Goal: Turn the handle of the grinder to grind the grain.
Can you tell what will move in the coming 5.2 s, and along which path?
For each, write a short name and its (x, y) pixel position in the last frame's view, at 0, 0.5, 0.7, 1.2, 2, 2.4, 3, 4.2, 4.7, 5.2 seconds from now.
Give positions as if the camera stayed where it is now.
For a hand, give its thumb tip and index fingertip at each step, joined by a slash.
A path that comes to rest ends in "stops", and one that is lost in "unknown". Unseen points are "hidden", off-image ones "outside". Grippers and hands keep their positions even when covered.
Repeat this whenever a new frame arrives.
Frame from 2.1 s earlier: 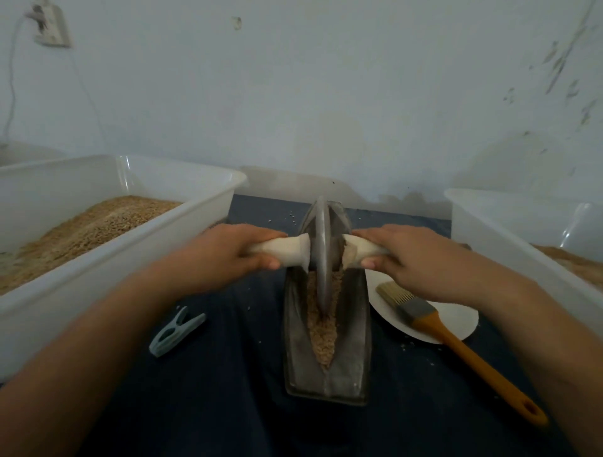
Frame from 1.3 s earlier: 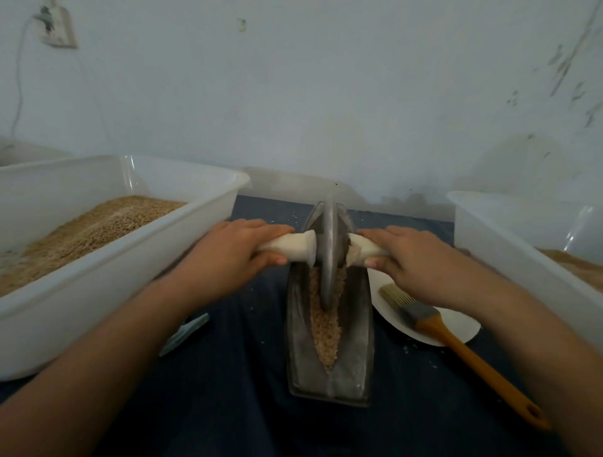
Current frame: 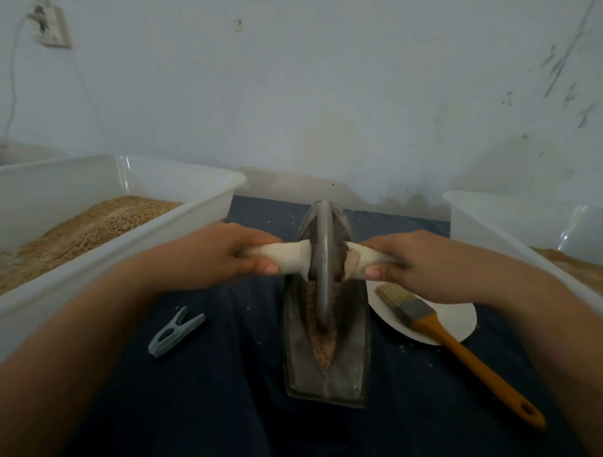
metal grinding wheel with white handles: (325, 262) (323, 273) (323, 262) (324, 273) (324, 275) (326, 249) (324, 246) (321, 275) (328, 259) (326, 246)
left hand: (283, 268)/(296, 251) (270, 283)/(298, 267) (280, 271)/(292, 256) (273, 284)/(300, 264) (276, 284)/(295, 275) (285, 254)/(295, 216) (282, 254)/(292, 214) (268, 285)/(298, 267) (285, 268)/(303, 231) (289, 254)/(295, 214)
right hand: (356, 268)/(348, 262) (362, 285)/(345, 268) (354, 267)/(340, 248) (358, 287)/(347, 270) (362, 288)/(349, 272) (352, 255)/(345, 214) (352, 250)/(343, 210) (354, 282)/(336, 260) (355, 269)/(338, 232) (354, 250)/(345, 208)

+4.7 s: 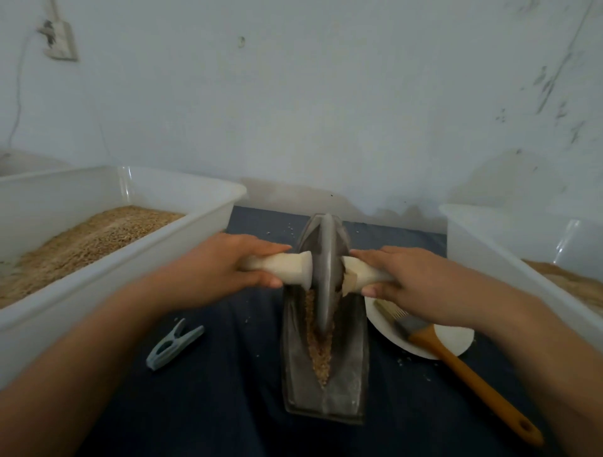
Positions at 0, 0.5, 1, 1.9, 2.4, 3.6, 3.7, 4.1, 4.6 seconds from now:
metal grinding wheel with white handles: (327, 271) (325, 259) (325, 282) (333, 261) (324, 280) (321, 285) (320, 284) (332, 266) (324, 261)
left hand: (284, 280)/(302, 244) (288, 266)/(294, 227) (280, 284)/(306, 263) (288, 261)/(286, 234) (275, 285)/(290, 275) (265, 292)/(287, 282) (264, 290)/(286, 283) (284, 265)/(290, 236) (275, 263)/(282, 238)
right hand: (353, 282)/(336, 244) (352, 262)/(343, 221) (356, 291)/(340, 273) (359, 272)/(345, 244) (356, 288)/(343, 270) (360, 296)/(341, 274) (360, 293)/(344, 275) (358, 277)/(346, 239) (355, 267)/(347, 229)

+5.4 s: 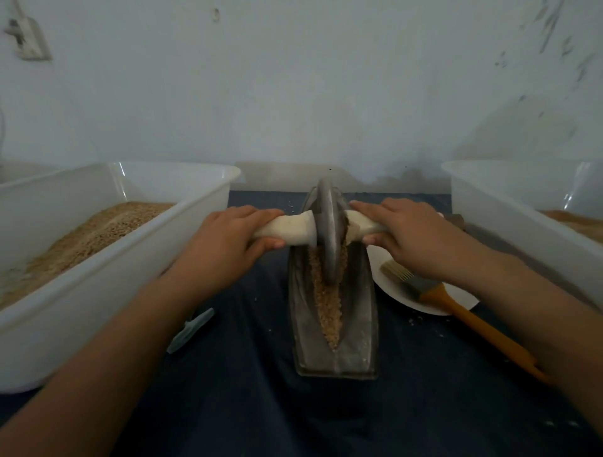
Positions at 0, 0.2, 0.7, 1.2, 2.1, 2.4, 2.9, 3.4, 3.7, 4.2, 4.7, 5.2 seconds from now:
metal grinding wheel with white handles: (329, 229) (332, 239) (327, 229) (328, 251) (321, 234) (324, 251) (329, 230) (332, 246) (331, 235) (323, 233) (328, 253) (332, 241)
left hand: (281, 239)/(284, 208) (285, 246)/(291, 224) (279, 237)/(280, 208) (274, 261)/(290, 250) (275, 243)/(282, 219) (273, 263)/(293, 252) (282, 240)/(284, 210) (289, 255)/(292, 243) (286, 246)/(293, 222) (279, 243)/(282, 219) (273, 267)/(288, 255) (286, 253)/(292, 228)
right hand: (358, 232)/(347, 193) (360, 248)/(350, 222) (358, 231)/(347, 200) (361, 258)/(348, 242) (352, 232)/(339, 190) (357, 255)/(335, 219) (355, 230)/(345, 188) (360, 255)/(341, 228) (356, 238)/(343, 196) (353, 231)/(340, 190) (360, 262)/(331, 227) (361, 250)/(338, 217)

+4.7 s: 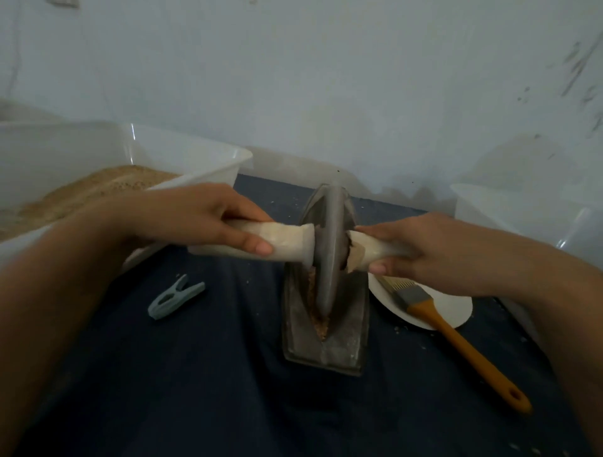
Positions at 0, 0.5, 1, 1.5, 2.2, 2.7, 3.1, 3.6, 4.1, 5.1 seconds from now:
metal grinding wheel with white handles: (330, 248) (334, 237) (330, 224) (329, 245) (336, 242) (329, 249) (332, 226) (328, 239) (324, 250) (343, 236)
left hand: (275, 251)/(289, 243) (287, 241)/(297, 218) (282, 230)/(289, 203) (275, 247)/(279, 244) (285, 242)/(298, 226) (275, 253)/(291, 242) (283, 230)/(291, 199) (281, 240)/(283, 234) (270, 255)/(289, 244) (295, 230)/(305, 199)
right hand: (359, 262)/(336, 224) (361, 252)/(344, 215) (358, 234)/(351, 189) (359, 254)/(337, 215) (363, 253)/(341, 230) (362, 261)/(336, 233) (359, 233)/(350, 190) (358, 245)/(338, 213) (359, 260)/(334, 225) (365, 249)/(349, 216)

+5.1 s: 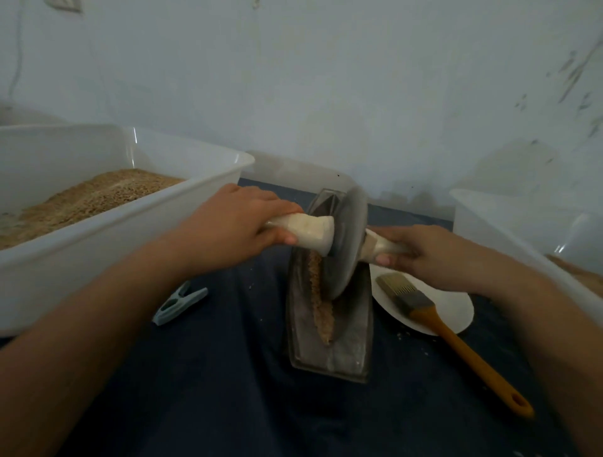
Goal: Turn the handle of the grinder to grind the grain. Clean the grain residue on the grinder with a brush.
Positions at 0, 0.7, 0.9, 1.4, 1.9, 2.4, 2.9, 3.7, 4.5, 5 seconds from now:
metal grinding wheel with white handles: (346, 241) (333, 240) (335, 232) (335, 242) (331, 256) (334, 233) (333, 236) (336, 229) (338, 227) (332, 221)
left hand: (298, 235)/(308, 204) (287, 243)/(295, 226) (288, 234)/(297, 200) (289, 243)/(301, 223) (272, 263)/(297, 249) (286, 237)/(299, 203) (287, 239)/(298, 210) (289, 233)/(298, 195) (294, 224)/(300, 189) (290, 220)/(293, 188)
right hand: (368, 254)/(351, 221) (359, 245)/(345, 203) (360, 238)/(355, 191) (362, 251)/(345, 214) (367, 269)/(339, 233) (360, 239)/(353, 192) (359, 242)/(350, 200) (362, 238)/(357, 190) (363, 237)/(361, 189) (424, 288)/(433, 281)

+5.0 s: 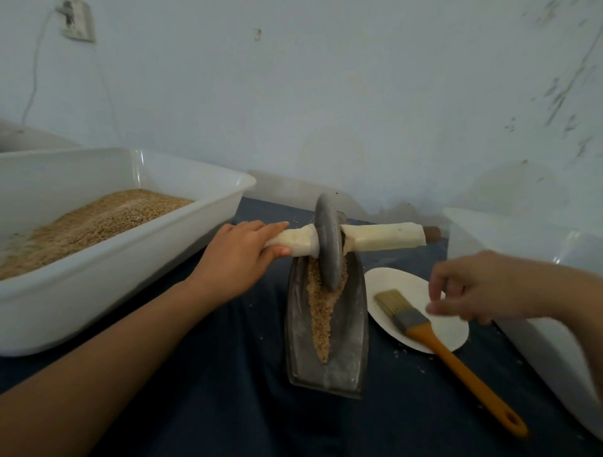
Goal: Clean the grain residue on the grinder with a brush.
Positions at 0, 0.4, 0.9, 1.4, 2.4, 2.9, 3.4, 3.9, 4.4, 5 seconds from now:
metal grinding wheel with white handles: (330, 241) (329, 242) (329, 241) (329, 241) (328, 241) (329, 242) (325, 270) (319, 276) (319, 281) (319, 282)
orange-handled brush: (447, 358) (448, 348) (452, 224) (436, 178) (354, 255) (476, 151) (491, 154) (425, 195) (376, 219) (381, 219)
left hand: (289, 241)/(292, 209) (288, 241)/(291, 211) (289, 242)/(290, 209) (289, 241)/(292, 209) (291, 243)/(292, 210) (285, 240)/(287, 208) (278, 280)/(299, 254) (269, 297)/(304, 270) (264, 300)/(305, 272) (262, 302)/(304, 273)
right hand: (418, 307)/(427, 300) (425, 338)/(412, 312) (447, 250)/(412, 249) (411, 169)/(409, 200) (337, 236)/(347, 255) (471, 118)/(470, 141) (488, 135)/(463, 145) (454, 177)/(429, 184) (383, 219)/(368, 214) (391, 217)/(376, 215)

